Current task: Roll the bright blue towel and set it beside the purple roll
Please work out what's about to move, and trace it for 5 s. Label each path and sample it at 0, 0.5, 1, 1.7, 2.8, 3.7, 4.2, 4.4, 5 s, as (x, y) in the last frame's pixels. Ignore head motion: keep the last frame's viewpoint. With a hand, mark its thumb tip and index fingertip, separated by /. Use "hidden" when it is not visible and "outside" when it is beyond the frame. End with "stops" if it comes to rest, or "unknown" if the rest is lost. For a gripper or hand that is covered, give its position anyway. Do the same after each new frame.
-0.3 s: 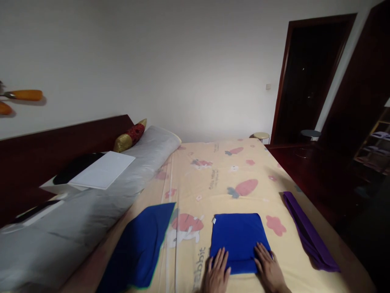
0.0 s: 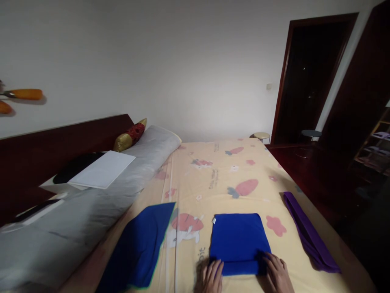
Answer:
left hand: (218, 277)/(225, 263) (224, 269)/(226, 258) (236, 271)/(237, 253) (231, 264)/(231, 248) (235, 268)/(234, 251) (232, 263)/(231, 245) (232, 263)/(232, 246) (229, 264)/(227, 246) (224, 270)/(226, 256)
right hand: (266, 271)/(261, 258) (263, 267)/(256, 257) (244, 270)/(240, 255) (247, 259)/(245, 245) (247, 269)/(239, 255) (249, 254)/(248, 242) (250, 258)/(248, 246) (255, 252)/(255, 241) (259, 272)/(253, 256)

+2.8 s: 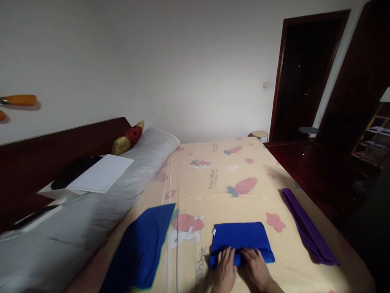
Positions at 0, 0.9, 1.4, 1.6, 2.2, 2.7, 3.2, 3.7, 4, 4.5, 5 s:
left hand: (236, 265)/(235, 249) (233, 260)/(231, 243) (233, 261)/(232, 244) (229, 262)/(227, 245) (225, 268)/(227, 254) (235, 263)/(233, 247) (224, 253)/(221, 242) (233, 256)/(232, 243) (227, 252)/(226, 239) (231, 252)/(230, 241) (223, 244)/(221, 232)
right hand: (247, 266)/(240, 253) (249, 251)/(248, 240) (250, 255)/(248, 243) (255, 249)/(255, 238) (259, 268)/(253, 253) (248, 265)/(241, 249) (256, 248)/(256, 237) (247, 251)/(245, 242) (249, 249)/(248, 239) (244, 249)/(245, 239) (248, 238)/(250, 227)

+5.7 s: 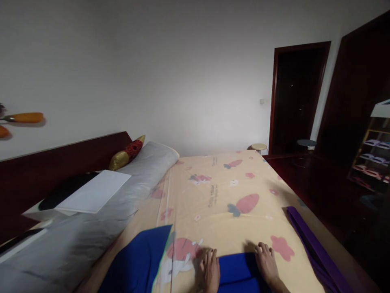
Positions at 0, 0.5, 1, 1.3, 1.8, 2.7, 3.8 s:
bright blue towel: (239, 273) (242, 277) (245, 277) (243, 284) (243, 281) (243, 287) (242, 290)
left hand: (217, 259)/(219, 252) (218, 289)/(216, 272) unknown
right hand: (257, 255)/(253, 249) (268, 283)/(265, 268) outside/(260, 279) (265, 288)/(258, 274) outside/(258, 266) (260, 288)/(253, 271) (272, 290)/(262, 272)

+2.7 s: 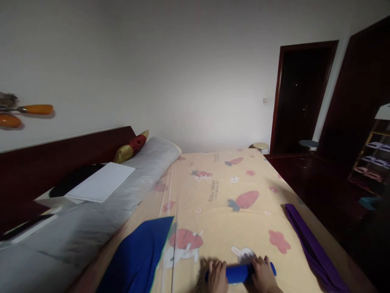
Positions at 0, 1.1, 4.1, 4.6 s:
bright blue towel: (240, 273) (239, 275) (297, 237) (299, 236)
dark blue towel with green trim: (136, 257) (136, 257) (144, 250) (238, 261)
left hand: (226, 276)/(226, 262) (217, 286)/(213, 267) (171, 263)/(169, 262) (242, 274)/(240, 267)
right hand: (256, 275)/(249, 261) (267, 277)/(259, 261) (309, 272)/(306, 259) (245, 270)/(247, 280)

